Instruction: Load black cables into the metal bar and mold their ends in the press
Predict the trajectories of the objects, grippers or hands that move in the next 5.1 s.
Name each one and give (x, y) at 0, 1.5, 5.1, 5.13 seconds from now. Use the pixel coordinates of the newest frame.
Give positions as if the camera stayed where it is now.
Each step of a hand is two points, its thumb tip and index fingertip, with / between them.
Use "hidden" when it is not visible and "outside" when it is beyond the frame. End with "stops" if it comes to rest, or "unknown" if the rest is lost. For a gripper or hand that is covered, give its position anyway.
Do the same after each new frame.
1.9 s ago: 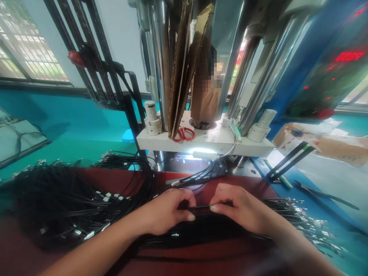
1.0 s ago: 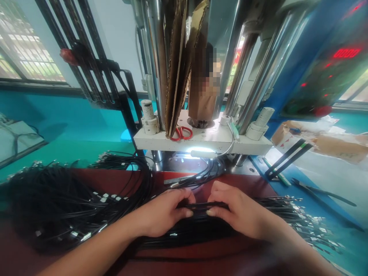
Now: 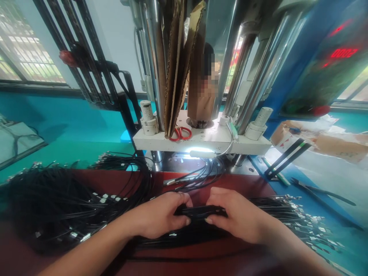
bundle of black cables: (198, 212) (204, 197) (243, 233) (243, 232)
left hand: (190, 222)/(190, 217) (180, 220)/(177, 216) unknown
right hand: (211, 218)/(213, 219) (248, 192)/(237, 187) (256, 176)/(254, 186) (255, 175)/(253, 185)

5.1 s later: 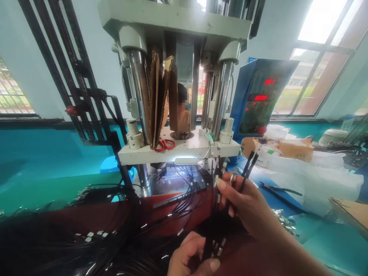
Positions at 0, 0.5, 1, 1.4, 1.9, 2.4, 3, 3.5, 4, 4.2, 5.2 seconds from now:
bundle of black cables: (215, 226) (215, 226) (217, 226) (214, 224) (215, 224) (215, 219) (224, 213) (223, 216) (223, 212) (224, 212) (220, 230)
right hand: (218, 182)/(220, 190) (224, 185)/(224, 188) (222, 187)/(218, 179) (221, 185)/(219, 188) (218, 196)/(224, 201) (211, 195)/(216, 198) (216, 191)/(214, 195) (217, 186)/(217, 189) (210, 197)/(213, 199) (215, 186)/(219, 199) (210, 189)/(211, 199)

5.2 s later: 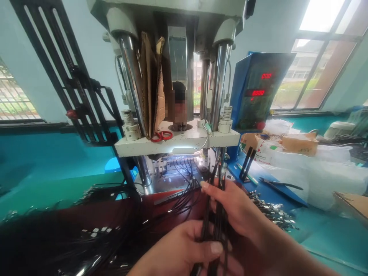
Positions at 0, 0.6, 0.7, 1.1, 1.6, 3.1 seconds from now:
bundle of black cables: (213, 222) (219, 229) (219, 233) (225, 231) (227, 230) (232, 242)
long metal bar: (171, 196) (171, 196) (171, 196) (171, 196) (171, 196) (246, 195)
left hand: (223, 252)/(231, 251) (231, 263)/(236, 259) (237, 260)/(240, 259) (236, 238)/(236, 233) (236, 229)/(231, 224) (245, 243)/(238, 238)
right hand: (204, 185)/(206, 194) (213, 192)/(205, 200) (210, 199)/(204, 209) (218, 182)/(211, 181) (219, 193)/(219, 196) (255, 214)/(244, 204)

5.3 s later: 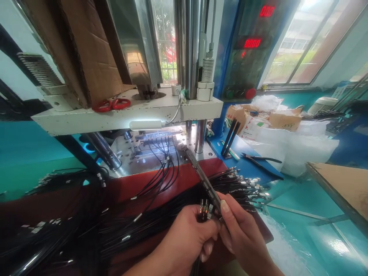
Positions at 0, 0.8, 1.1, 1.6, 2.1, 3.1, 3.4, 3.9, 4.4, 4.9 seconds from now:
bundle of black cables: (202, 230) (201, 233) (205, 229) (205, 228) (204, 230) (200, 233) (199, 234) (199, 236) (196, 239) (191, 228)
long metal bar: hidden (213, 192) (211, 194) (210, 194) (208, 196) (209, 199) (208, 199) (208, 201) (211, 199) (216, 197)
left hand: (223, 225)/(218, 230) (214, 225)/(209, 215) (223, 225)/(215, 213) (221, 225)/(214, 211) (221, 224)/(215, 209) (215, 219)/(211, 219) (218, 221)/(212, 222) (216, 221)/(211, 216) (213, 218)/(208, 218) (202, 205)/(197, 211)

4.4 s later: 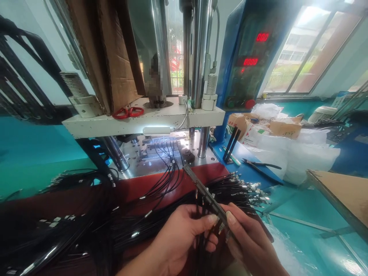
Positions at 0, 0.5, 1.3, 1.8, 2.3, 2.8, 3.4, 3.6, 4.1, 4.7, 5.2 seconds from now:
bundle of black cables: (201, 234) (197, 224) (198, 225) (198, 225) (201, 224) (200, 225) (197, 225) (198, 225) (199, 226) (200, 228) (195, 227)
left hand: (217, 215)/(213, 216) (207, 203)/(202, 209) (213, 211)/(213, 222) (212, 212)/(212, 221) (217, 208)/(212, 216) (216, 206)/(212, 213) (207, 207)/(206, 206) (210, 206)/(207, 207) (210, 201)/(210, 210) (212, 201)/(212, 210) (200, 208)/(198, 205)

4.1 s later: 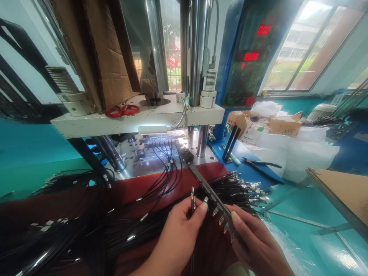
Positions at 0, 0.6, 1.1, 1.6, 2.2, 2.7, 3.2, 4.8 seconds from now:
left hand: (208, 203)/(209, 212) (210, 203)/(211, 213) (198, 213)/(196, 209) (197, 209)/(193, 209) (200, 200)/(197, 206) (201, 200)/(200, 206) (202, 199)/(199, 205) (197, 197)/(202, 214)

